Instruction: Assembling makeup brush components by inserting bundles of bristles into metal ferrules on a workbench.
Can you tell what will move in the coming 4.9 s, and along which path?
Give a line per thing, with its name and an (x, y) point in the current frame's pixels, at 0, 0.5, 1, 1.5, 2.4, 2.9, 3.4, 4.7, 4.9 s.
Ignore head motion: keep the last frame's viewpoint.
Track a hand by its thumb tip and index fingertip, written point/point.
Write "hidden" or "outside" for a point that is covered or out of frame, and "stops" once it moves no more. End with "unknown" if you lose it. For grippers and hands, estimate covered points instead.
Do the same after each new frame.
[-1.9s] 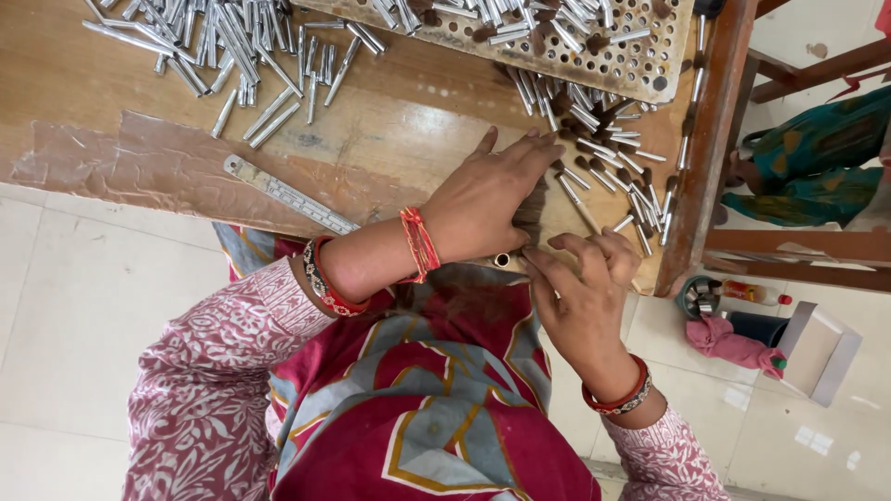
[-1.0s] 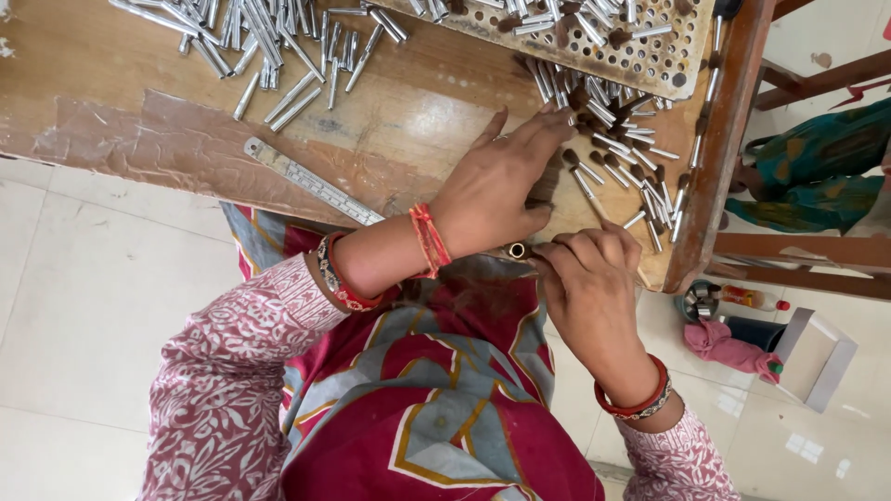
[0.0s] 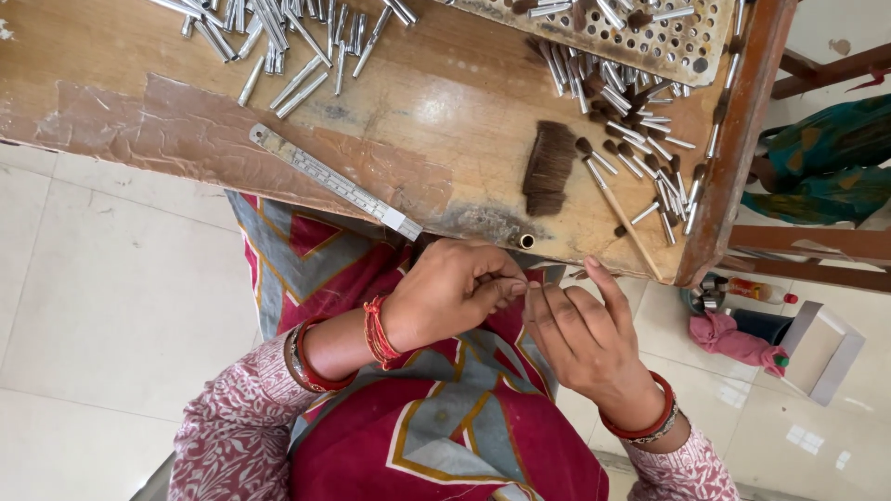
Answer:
small brass cup mould: (526, 241) (526, 241) (523, 253) (524, 253) hidden hidden hidden (540, 228) (541, 230)
small tuft of brown bristles: (533, 280) (528, 285) (538, 257) (530, 250) hidden hidden hidden (539, 227) (541, 229)
left hand: (506, 287)/(516, 281) (520, 291)/(522, 296) (508, 261)/(512, 241) (503, 265)/(523, 246) unknown
right hand: (535, 299)/(537, 286) (528, 302)/(532, 284) (548, 261)/(548, 251) (534, 267)/(538, 243) unknown

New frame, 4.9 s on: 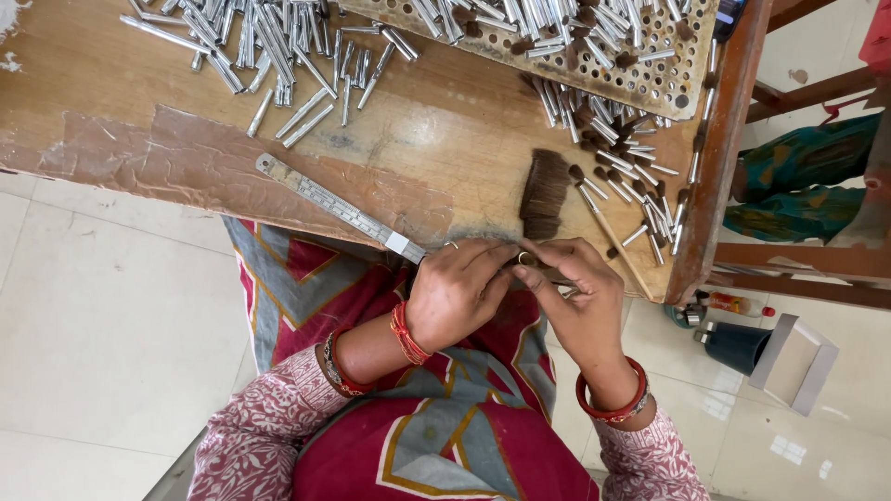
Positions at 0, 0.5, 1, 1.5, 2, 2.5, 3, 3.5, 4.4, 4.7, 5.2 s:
silver metal ferrule: (260, 113) (260, 113) (260, 113) (260, 113) (260, 113) (260, 113) (351, 169) (449, 230) (505, 305) (497, 295) (502, 294)
small tuft of brown bristles: (523, 257) (541, 258) (521, 299) (514, 291) (507, 298) (509, 304) (513, 304) (514, 290) (520, 311) (514, 303) (519, 300)
left hand: (508, 273)/(509, 251) (516, 287)/(507, 257) (502, 298)/(518, 301) (492, 294)/(499, 293) (501, 308)/(500, 306) (457, 269)/(460, 266) (272, 123)/(256, 119) (444, 238)/(461, 194) (496, 289)/(498, 286) (489, 280)/(488, 273) (490, 283)/(491, 278)
right hand: (520, 273)/(527, 242) (549, 267)/(551, 254) (532, 302)/(534, 289) (546, 307)/(542, 295) (516, 315)/(516, 291) (521, 310)/(518, 294) (527, 308)/(522, 291) (529, 299)/(528, 284) (528, 311)/(531, 298) (515, 306)/(521, 289) (521, 308)/(523, 282)

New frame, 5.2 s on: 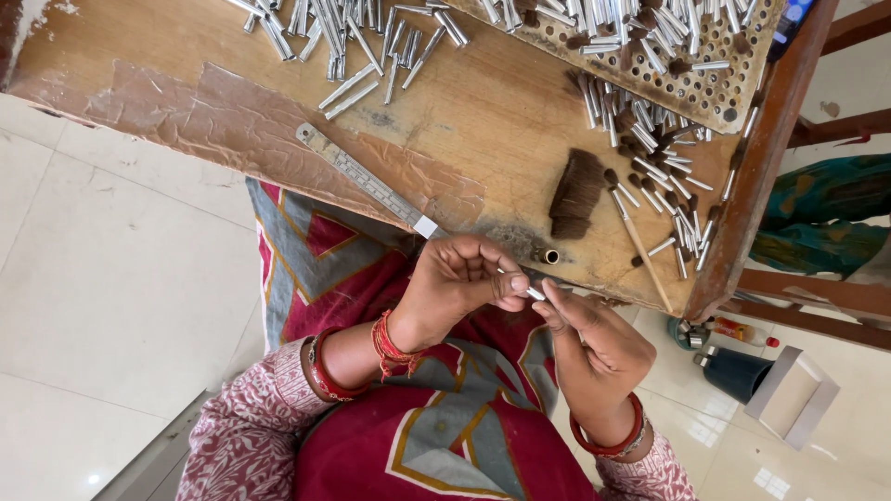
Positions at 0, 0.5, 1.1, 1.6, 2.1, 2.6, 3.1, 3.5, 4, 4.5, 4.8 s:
silver metal ferrule: (529, 289) (523, 285) (529, 291) (535, 296) (603, 329) (529, 273) (527, 242) (542, 262) (541, 270) (548, 291) (547, 290)
short silver metal tube: hidden hidden hidden hidden hidden (497, 128) (538, 120) stops
wooden stick with metal tip: (642, 252) (642, 252) (642, 252) (642, 252) (642, 252) (642, 252) (587, 310) (583, 318) (641, 273) (619, 274) (619, 274)
left hand: (515, 279)/(516, 274) (511, 281)/(509, 269) (512, 284)/(512, 277) (512, 287)/(508, 278) (497, 260)/(496, 246) (518, 273)/(530, 264) (516, 241)/(521, 231) (529, 262)/(533, 251) (534, 279)/(538, 262) (539, 305)/(536, 290) (535, 305)/(536, 290)
right hand: (544, 306)/(550, 280) (538, 317)/(563, 274) (546, 321)/(572, 287) (539, 324)/(566, 284) (600, 334)/(619, 328) (609, 287)/(636, 269) (591, 311)/(595, 292) (572, 308)/(577, 284) (637, 270)/(641, 258) (553, 297)/(555, 282) (556, 293)/(558, 283)

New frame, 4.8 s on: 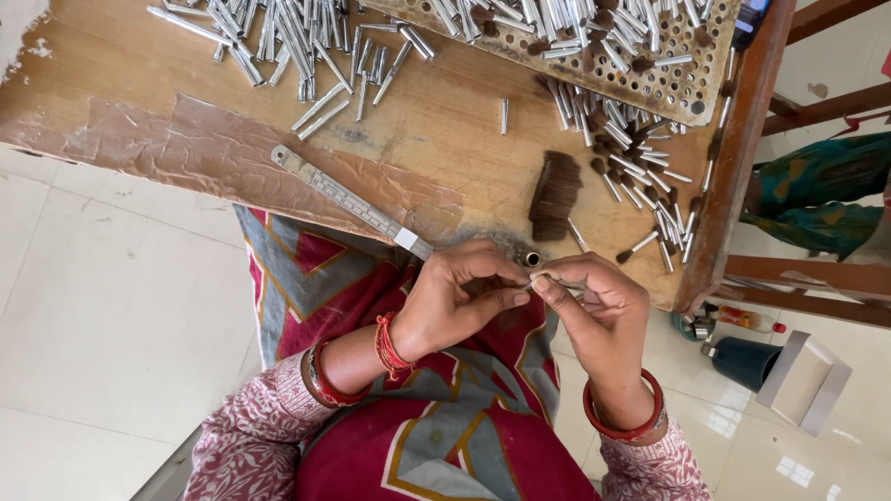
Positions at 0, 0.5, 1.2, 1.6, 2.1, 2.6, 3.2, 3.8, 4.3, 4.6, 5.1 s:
silver metal ferrule: (532, 283) (524, 289) (447, 267) (443, 265) (601, 226) hidden hidden hidden hidden hidden hidden
small tuft of brown bristles: hidden hidden (433, 255) (431, 251) (591, 206) hidden hidden hidden hidden hidden hidden
small tuft of brown bristles: hidden hidden hidden hidden hidden hidden hidden (566, 270) (563, 265) (561, 283) (558, 304)
left hand: (522, 299)/(522, 284) (502, 314)/(503, 289) (377, 261)/(395, 225) (379, 261)/(399, 227) (466, 249)/(471, 213) (560, 234)/(587, 194) (567, 241)/(615, 163) (572, 224)/(609, 157) (524, 227)/(530, 177) (527, 294)/(526, 272) (542, 304)/(542, 305)
right hand: (542, 286)/(543, 275) (524, 303)/(527, 290) (453, 275)/(449, 256) (449, 274)/(445, 254) (595, 247)/(605, 227) (609, 286)/(580, 255) (585, 276)/(582, 261) (585, 285)/(575, 274) (575, 282)/(573, 265) (563, 293)/(565, 278) (547, 315)/(559, 291)

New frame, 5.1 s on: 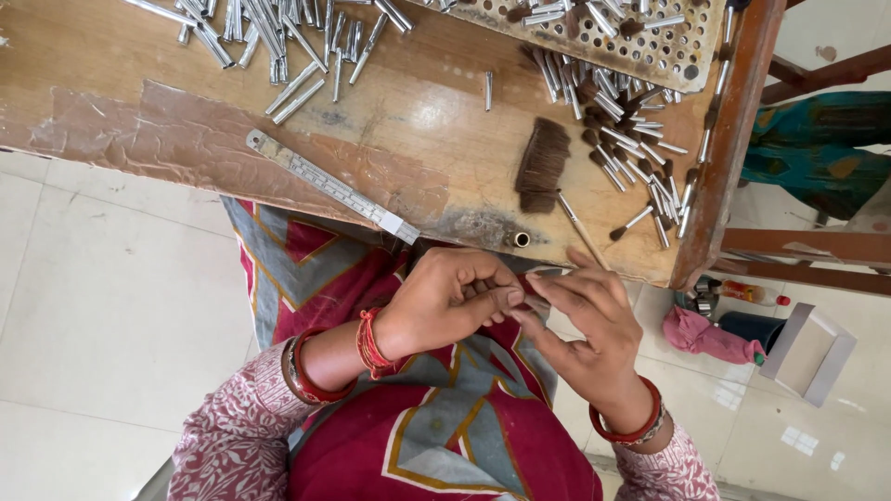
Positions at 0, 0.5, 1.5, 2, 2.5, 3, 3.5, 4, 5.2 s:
small brass cup mould: (522, 239) (522, 239) (523, 260) (537, 261) (531, 261) (536, 262) (518, 260) (514, 256) (515, 248)
small tuft of brown bristles: (529, 295) (539, 285) (529, 260) (540, 261) (535, 262) (538, 262) (520, 261) (515, 256) (522, 285)
left hand: (513, 296)/(514, 297) (491, 273)/(488, 265) (509, 270)/(518, 228) (505, 261)/(526, 215) (477, 142)/(472, 140) (416, 157)/(419, 131) (516, 279)/(503, 243) (515, 275)/(502, 245) (505, 291)/(516, 284)
right hand: (520, 307)/(529, 282) (540, 296)/(545, 285) (526, 282)/(543, 244) (529, 271)/(537, 247) (528, 268)/(532, 245) (523, 268)/(529, 245) (524, 275)/(517, 244) (523, 271)/(519, 241) (537, 288)/(536, 275)

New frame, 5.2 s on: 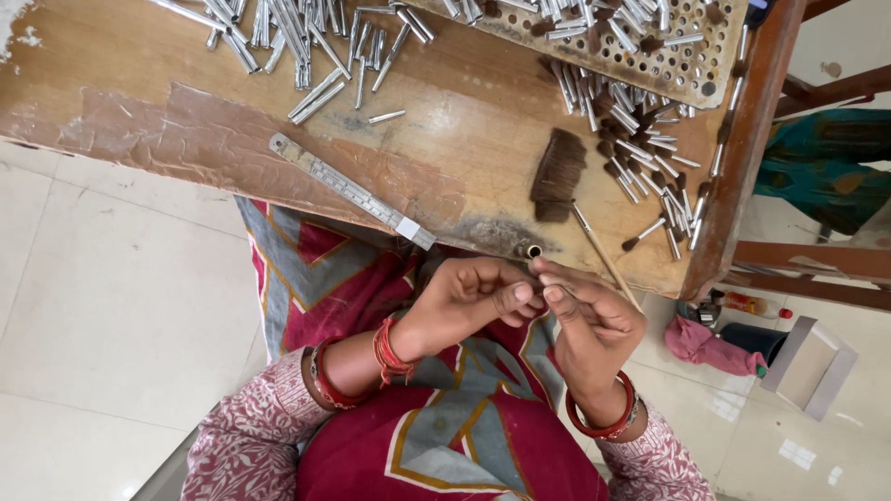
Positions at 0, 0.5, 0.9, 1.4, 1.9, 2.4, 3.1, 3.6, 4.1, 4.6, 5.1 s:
short silver metal tube: (387, 117) (387, 117) (387, 117) (387, 117) (387, 117) (512, 285) (526, 302) (522, 282) stops
small tuft of brown bristles: (537, 288) (529, 296) (521, 292) (510, 299) (527, 297) (534, 292) (535, 308) (531, 286) (534, 294) (538, 298) (547, 288)
left hand: (520, 293)/(531, 287) (517, 298)/(526, 300) (504, 291)/(509, 291) (505, 300)/(502, 303) (388, 127)/(388, 121) (507, 282)/(518, 263) (513, 285)/(520, 283) (506, 272)/(509, 266) stops
right hand: (552, 292)/(552, 279) (543, 303)/(542, 289) (532, 306)/(530, 286) (521, 310)/(517, 289) (539, 302)/(537, 290) (549, 301)/(551, 292) (542, 303)/(548, 293) (534, 294)/(540, 272) (534, 302)/(537, 273) (545, 309)/(549, 281) (537, 318)/(562, 280)

